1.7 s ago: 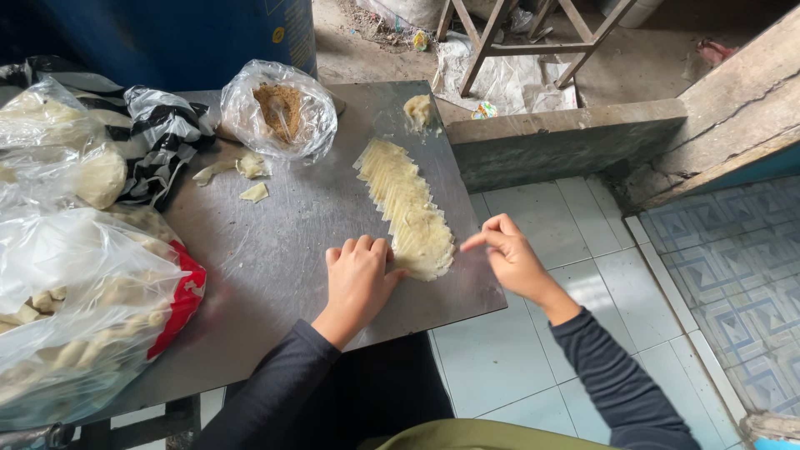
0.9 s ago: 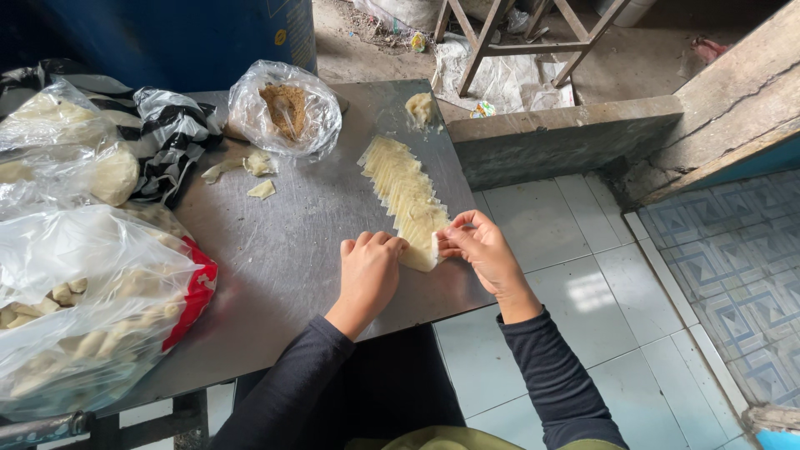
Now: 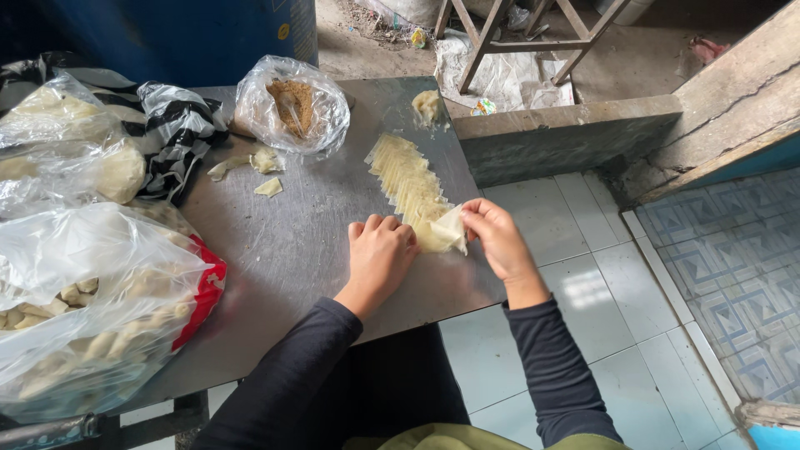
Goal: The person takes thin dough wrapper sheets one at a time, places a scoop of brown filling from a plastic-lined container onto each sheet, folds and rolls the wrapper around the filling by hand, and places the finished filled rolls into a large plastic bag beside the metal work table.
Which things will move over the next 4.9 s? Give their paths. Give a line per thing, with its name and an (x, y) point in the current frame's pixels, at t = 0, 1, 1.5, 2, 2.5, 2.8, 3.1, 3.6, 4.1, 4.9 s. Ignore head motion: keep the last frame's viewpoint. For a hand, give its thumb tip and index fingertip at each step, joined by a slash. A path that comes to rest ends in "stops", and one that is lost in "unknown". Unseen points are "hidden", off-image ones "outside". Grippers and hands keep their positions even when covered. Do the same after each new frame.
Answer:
thin dough wrapper: (448, 229) (472, 215) (486, 197) (470, 203) (373, 231) (319, 247) (315, 240) (320, 236) (330, 224) (321, 230)
left hand: (417, 248)/(409, 245) (431, 246)/(423, 243) (430, 248)/(430, 242) (436, 249)/(444, 229) (307, 214)/(305, 211) (301, 225)/(291, 215) (287, 131)/(237, 130) (300, 145)/(243, 130) (306, 222)/(297, 220) (302, 240)/(289, 232)
right hand: (464, 212)/(458, 213) (495, 191)/(487, 190) (507, 175)/(497, 175) (493, 175)/(485, 175) (344, 214)/(350, 207) (319, 231)/(314, 228) (332, 234)/(314, 215) (366, 235)/(340, 222) (350, 214)/(354, 211) (377, 218)/(365, 194)

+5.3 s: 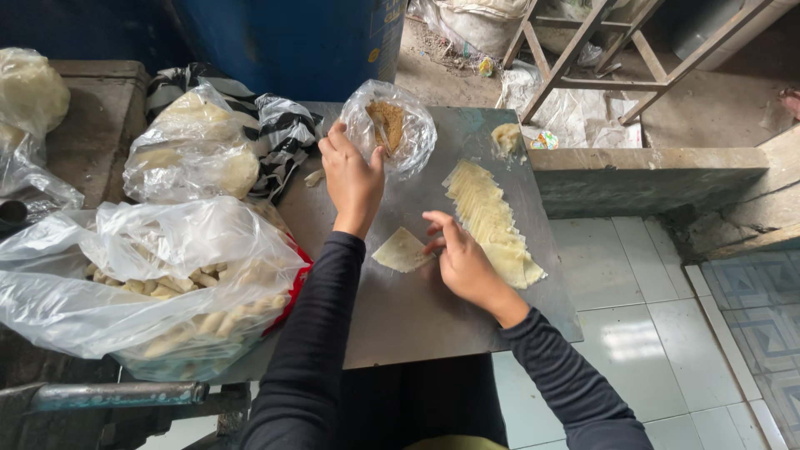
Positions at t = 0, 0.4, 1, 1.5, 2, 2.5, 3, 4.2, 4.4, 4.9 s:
thin dough wrapper: (401, 251) (404, 247) (410, 242) (410, 242) (410, 242) (410, 242) (410, 242) (400, 271) stops
small clear plastic spoon: hidden hidden hidden hidden hidden (407, 102) (397, 116) (420, 254) (418, 271) (431, 279)
left hand: (381, 150)/(342, 122) (363, 154)/(330, 138) (365, 162)/(361, 158) (368, 162)/(362, 158) (386, 149)/(363, 150) (382, 138)/(371, 130) (395, 198)/(368, 191) (383, 284)/(368, 268) stops
right hand: (447, 251)/(428, 214) (434, 244)/(410, 219) (388, 153)/(386, 138) (388, 147)/(384, 132) (380, 102)/(380, 97) (422, 80)/(422, 79) (402, 96)/(402, 94) (452, 240)/(440, 243) (445, 271)/(435, 267) (460, 293)/(448, 290)

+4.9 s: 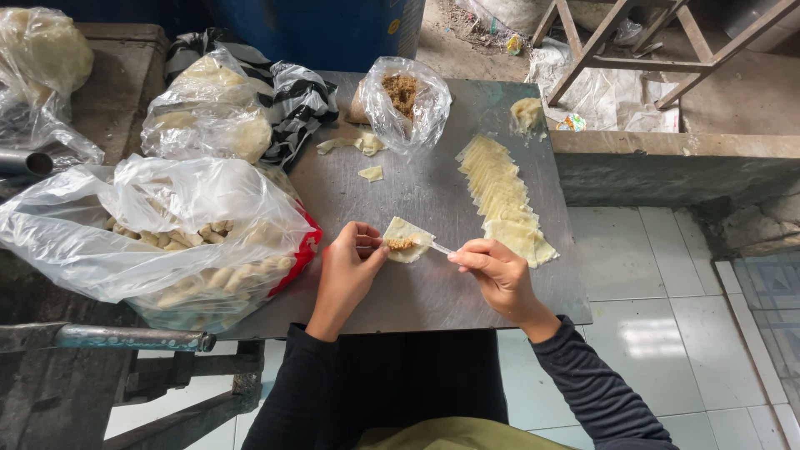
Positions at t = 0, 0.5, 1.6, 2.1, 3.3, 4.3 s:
thin dough wrapper: (406, 241) (405, 241) (406, 237) (400, 232) (398, 229) (400, 224)
left hand: (385, 246)/(375, 234) (372, 244)/(376, 235) (399, 250)/(398, 246) (399, 253)/(398, 244) (402, 241)/(388, 238) (394, 229)/(385, 225)
right hand: (463, 263)/(450, 257) (467, 238)/(456, 234) (423, 232)/(420, 226) (409, 253)/(402, 238) (407, 236)/(412, 230) (409, 222)/(412, 220)

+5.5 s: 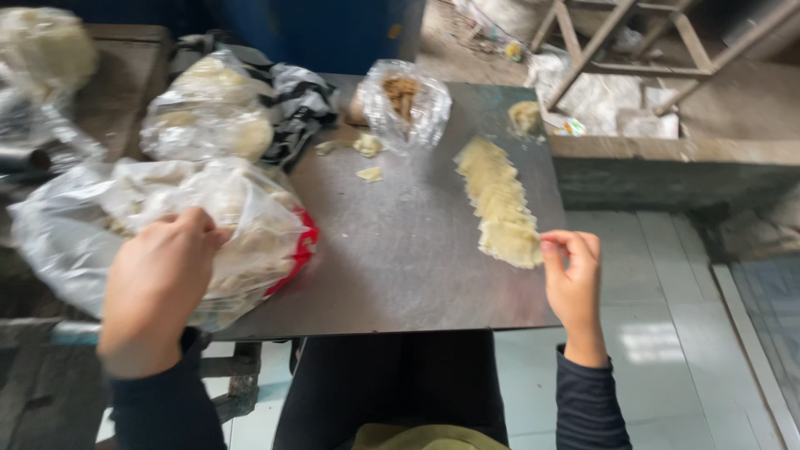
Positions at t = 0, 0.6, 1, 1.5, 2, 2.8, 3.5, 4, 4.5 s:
thin dough wrapper: (512, 245) (511, 244) (543, 215) (506, 186) (401, 212) (408, 215) stops
small dough scrap: (370, 174) (370, 174) (370, 174) (370, 174) (374, 172) (405, 220) stops
large plastic bag of rolls: (169, 238) (185, 221) (179, 242) stops
left hand: (223, 233)/(204, 237) (269, 207)/(270, 187) (510, 280)/(526, 254) (455, 247)/(474, 235) (360, 171)/(360, 168) (393, 211)/(395, 209) (387, 214)/(369, 203) (388, 213)/(380, 203) (381, 209)/(383, 195)
right hand: (544, 243)/(545, 237) (524, 244)/(525, 244) (563, 208)/(553, 201) (527, 176)/(517, 167) (423, 229)/(411, 220) (414, 216)/(413, 211) (398, 115)/(395, 111) (427, 71)/(423, 78) (439, 81)/(429, 86)

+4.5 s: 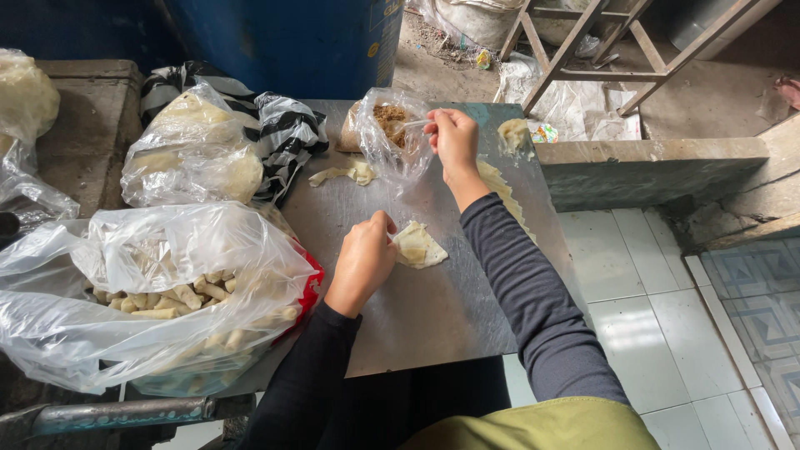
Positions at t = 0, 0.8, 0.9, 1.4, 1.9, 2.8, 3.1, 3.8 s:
small clear plastic spoon: (415, 124) (445, 243) (444, 244) (447, 269) (424, 132) hidden hidden hidden
left hand: (388, 243)/(388, 229) (394, 243)/(391, 228) (394, 243)/(392, 229) (389, 237)/(395, 233) (401, 245)/(402, 232) (410, 252)/(405, 236) (400, 266)/(403, 250) (412, 248)/(406, 242)
right hand: (436, 107)/(426, 113) (477, 235)/(464, 237) (473, 244)/(461, 241) (468, 287)/(461, 278) (447, 138)/(437, 128) (425, 263)/(427, 245) (422, 264)/(415, 251) (420, 249)/(421, 241)

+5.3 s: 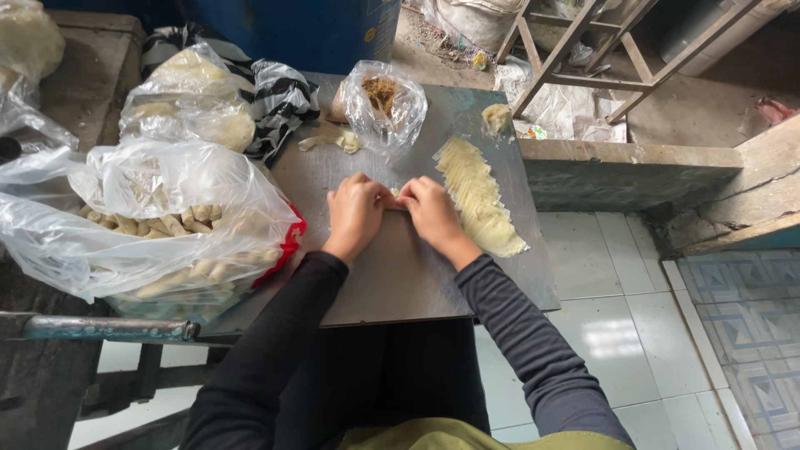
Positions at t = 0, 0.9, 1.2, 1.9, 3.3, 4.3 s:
thin dough wrapper: (395, 199) (397, 193) (390, 180) hidden hidden hidden
thin dough wrapper: hidden hidden hidden (488, 231) (529, 218) (407, 207)
large plastic bag of rolls: (156, 228) (156, 228) (156, 228) (165, 188) (153, 225) (153, 225)
left hand: (384, 198)/(389, 197) (388, 161)/(376, 162) (394, 187)/(380, 183) (193, 189)/(178, 133) (477, 233)/(480, 225) (386, 206)/(381, 194)
right hand: (399, 199)/(405, 197) (407, 162)/(415, 161) (479, 200)/(483, 193) (483, 256)/(487, 242) (538, 207)/(533, 205) (385, 80)/(386, 80)

